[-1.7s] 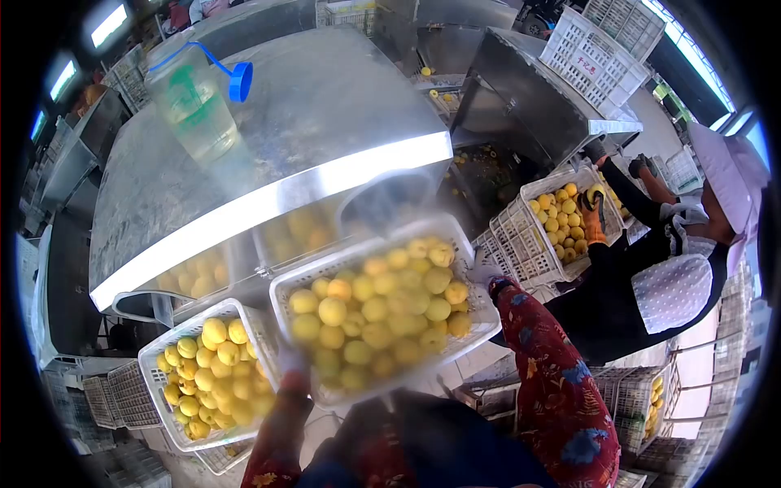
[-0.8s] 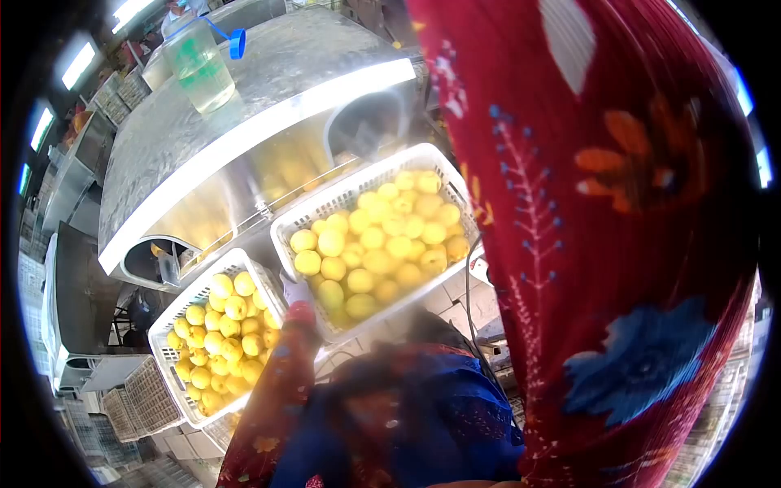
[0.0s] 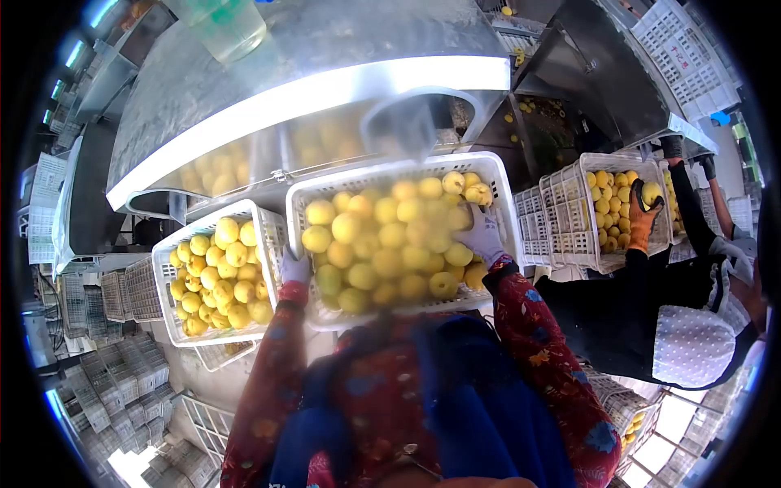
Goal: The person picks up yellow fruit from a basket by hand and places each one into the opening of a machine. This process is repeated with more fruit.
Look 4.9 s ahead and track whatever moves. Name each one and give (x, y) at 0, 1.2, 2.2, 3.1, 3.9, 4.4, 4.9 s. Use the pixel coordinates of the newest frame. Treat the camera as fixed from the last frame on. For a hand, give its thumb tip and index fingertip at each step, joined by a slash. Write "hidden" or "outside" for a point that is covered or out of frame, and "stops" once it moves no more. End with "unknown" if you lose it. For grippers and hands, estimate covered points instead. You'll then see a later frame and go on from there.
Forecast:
yellow fruit: (460, 218) (401, 197) (416, 121) hidden hidden hidden hidden
yellow fruit: hidden hidden (411, 207) (411, 203) (414, 131) hidden hidden
yellow fruit: hidden hidden hidden (371, 221) (378, 183) (407, 163) (418, 123)
left hand: (306, 254)/(293, 240) (390, 220)/(378, 181) (364, 227)/(360, 202) (369, 223)/(368, 202) (370, 192)/(369, 168) (399, 184)/(390, 160) (408, 263)/(407, 237)
right hand: (455, 233)/(464, 202) (393, 224)/(418, 180) (400, 128)/(434, 107) (411, 209)/(411, 186) (405, 145)/(428, 116) (404, 186)/(423, 144) (405, 128)/(431, 103)

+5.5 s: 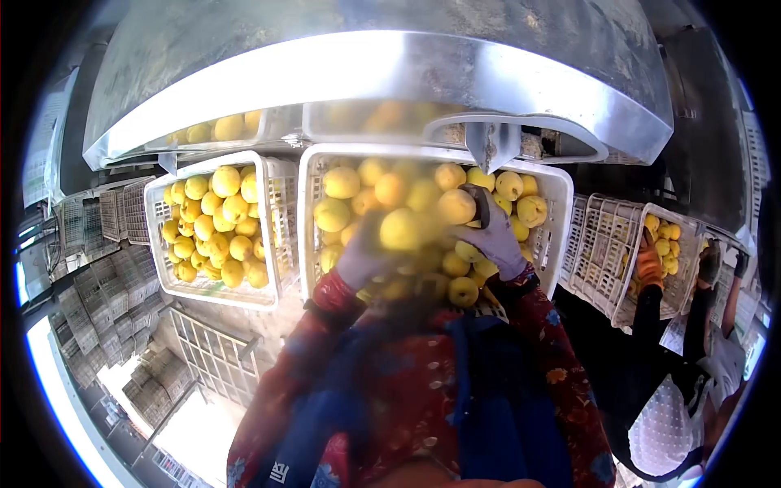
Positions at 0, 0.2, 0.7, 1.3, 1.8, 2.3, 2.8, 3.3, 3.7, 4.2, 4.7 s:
yellow fruit: (456, 206) (464, 211) (504, 128) hidden hidden hidden hidden hidden hidden hidden hidden
yellow fruit: (403, 231) (417, 223) (433, 200) (493, 140) hidden hidden hidden hidden hidden hidden hidden
yellow fruit: (477, 215) (477, 215) (477, 215) (477, 215) (479, 216) (472, 228) (499, 171) hidden hidden hidden hidden
yellow fruit: hidden hidden hidden hidden hidden (426, 209) (425, 191) (439, 180) (475, 195) (500, 150) hidden
left hand: (414, 258)/(405, 217) (419, 256)/(412, 199) (428, 233)/(419, 163) (440, 216)/(431, 164) (436, 246)/(448, 228) (430, 232)/(424, 175) (427, 224)/(419, 154) (442, 196)/(437, 160) (443, 202)/(442, 171) (448, 215)/(444, 176) (423, 274)/(428, 251)
right hand: (454, 231)/(461, 190) (457, 246)/(476, 192) (492, 135)/(529, 111) (476, 156)/(520, 127) (476, 229)/(497, 206) (478, 263)/(494, 203) (483, 198)/(530, 155) (492, 184)/(527, 136) (453, 220)/(500, 173) (476, 168)/(528, 146) (476, 254)/(484, 222)

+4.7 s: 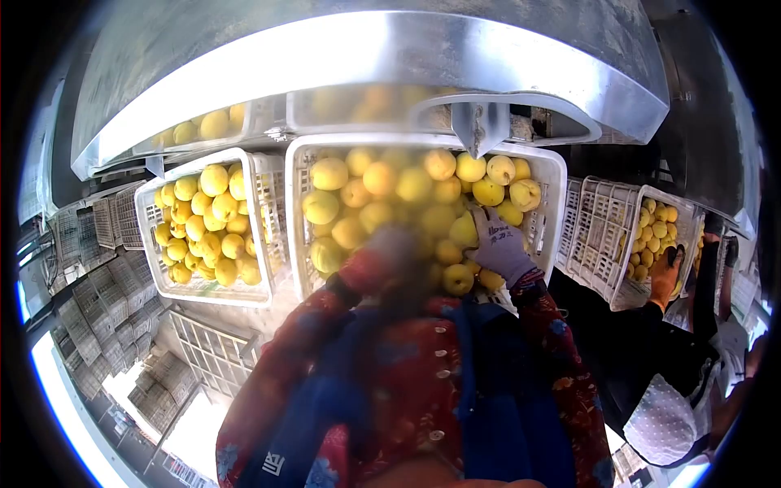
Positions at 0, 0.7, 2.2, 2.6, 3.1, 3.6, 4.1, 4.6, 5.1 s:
yellow fruit: (466, 231) (471, 200) hidden hidden hidden hidden hidden hidden hidden
yellow fruit: (439, 163) (439, 163) (439, 163) (440, 170) (466, 182) hidden hidden hidden hidden
yellow fruit: hidden hidden hidden (385, 197) (406, 187) (430, 180) (470, 166) hidden hidden
left hand: (416, 263)/(420, 239) (389, 189)/(413, 166) (398, 238)/(402, 212) (391, 218)/(380, 179) (409, 216)/(393, 166) (439, 221)/(403, 141) (448, 203)/(424, 142) (430, 189)/(435, 162) (398, 223)/(377, 177)
right hand: (469, 241)/(476, 208) (459, 227)/(491, 176) (476, 171)/(497, 148) (439, 190)/(454, 157) (456, 208)/(495, 160) (464, 199)/(504, 134) (455, 194)/(509, 145) (468, 189)/(472, 171) (447, 219)/(454, 174)

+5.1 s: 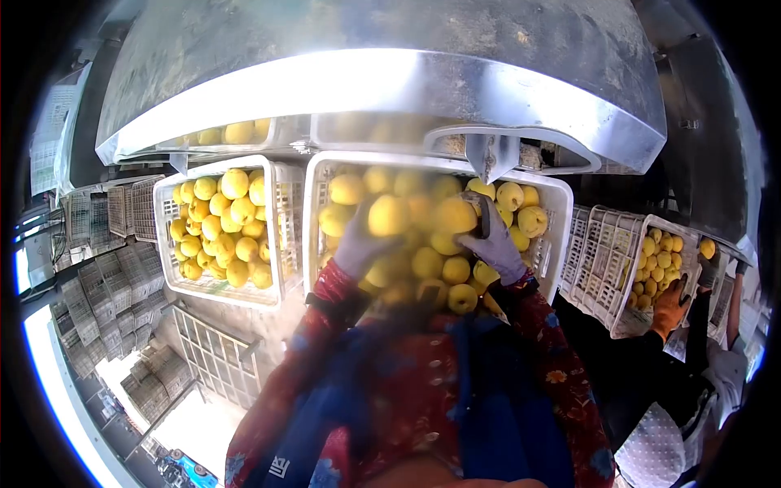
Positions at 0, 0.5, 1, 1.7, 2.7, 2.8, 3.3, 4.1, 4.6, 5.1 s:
yellow fruit: (455, 216) (474, 234) (495, 144) hidden hidden hidden hidden hidden hidden hidden
yellow fruit: (388, 216) (425, 222) (433, 197) hidden hidden hidden hidden hidden hidden hidden
yellow fruit: hidden hidden hidden hidden (469, 230) (472, 218) (499, 143) hidden hidden hidden
yellow fruit: hidden hidden hidden hidden (424, 218) (422, 221) (441, 205) (483, 198) hidden hidden
left hand: (409, 240)/(392, 196) (438, 261)/(424, 184) (422, 227)/(420, 164) (416, 215)/(410, 182) (437, 232)/(431, 193) (439, 234)/(432, 195) (430, 232)/(434, 172) (473, 220)/(452, 154) (440, 219)/(434, 191) (467, 242)/(458, 216)
right hand: (456, 240)/(465, 198) (455, 260)/(495, 210) (473, 147)/(516, 128) (488, 139)/(527, 123) (481, 254)/(489, 205) (476, 252)/(498, 200) (482, 143)/(527, 120) (466, 224)/(509, 188) (497, 139)/(538, 123) (464, 223)/(487, 208)

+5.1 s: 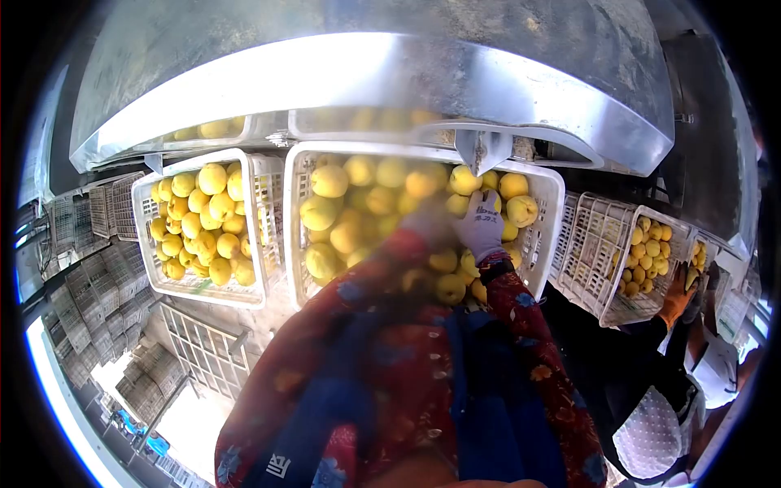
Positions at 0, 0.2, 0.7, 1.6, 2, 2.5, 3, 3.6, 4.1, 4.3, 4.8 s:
yellow fruit: hidden hidden (440, 201) (440, 211) (468, 200) (479, 168) (489, 139) (447, 185) (440, 186) (459, 191) hidden
yellow fruit: hidden hidden (377, 197) (394, 197) (406, 180) (426, 185) (474, 201) (517, 182) hidden hidden hidden
left hand: (455, 233)/(445, 206) (410, 225)/(398, 198) (379, 203)/(374, 186) (395, 210)/(396, 187) (404, 203)/(401, 159) (433, 227)/(409, 143) (454, 205)/(450, 156) (457, 202)/(434, 147) (423, 207)/(411, 157) (435, 186)/(432, 150) (400, 190)/(402, 173)
right hand: (452, 213)/(475, 198) (455, 228)/(476, 207) (432, 212)/(458, 197) (426, 235)/(464, 189) (451, 228)/(494, 186) (485, 175)/(527, 140) (455, 231)/(503, 183) (488, 208)/(549, 178) (492, 136)/(528, 122) (455, 224)/(500, 170) (476, 132)/(517, 115)

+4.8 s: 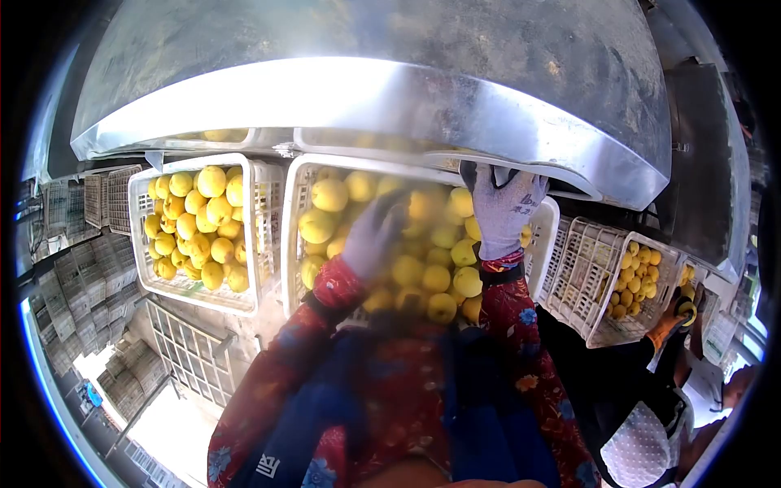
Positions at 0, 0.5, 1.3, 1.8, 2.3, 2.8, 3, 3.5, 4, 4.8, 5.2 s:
yellow fruit: (423, 204) (420, 210) (413, 223) (450, 219) (492, 173) hidden hidden hidden hidden hidden hidden
yellow fruit: hidden hidden hidden hidden hidden (481, 227) (475, 226) (487, 247) (485, 243) hidden hidden
yellow fruit: hidden hidden hidden hidden hidden hidden hidden hidden (424, 246) (429, 208) (488, 183)
left hand: (403, 210)/(405, 193) (430, 221)/(437, 194) (416, 260)/(403, 183) (444, 255)/(430, 173) (433, 211)/(437, 181) (425, 234)/(435, 219) (423, 227)/(431, 215) (437, 243)/(434, 207) (430, 283)/(422, 206) (433, 246)/(419, 171) (441, 234)/(445, 197)
right hand: (482, 159)/(522, 145) (470, 218)/(488, 200) (466, 234)/(517, 200) (456, 252)/(495, 198) (472, 180)/(510, 164) (489, 234)/(502, 215) (475, 237)/(482, 213) (485, 273)/(503, 229) (458, 273)/(510, 213) (502, 188)/(543, 163) (469, 204)/(519, 172)

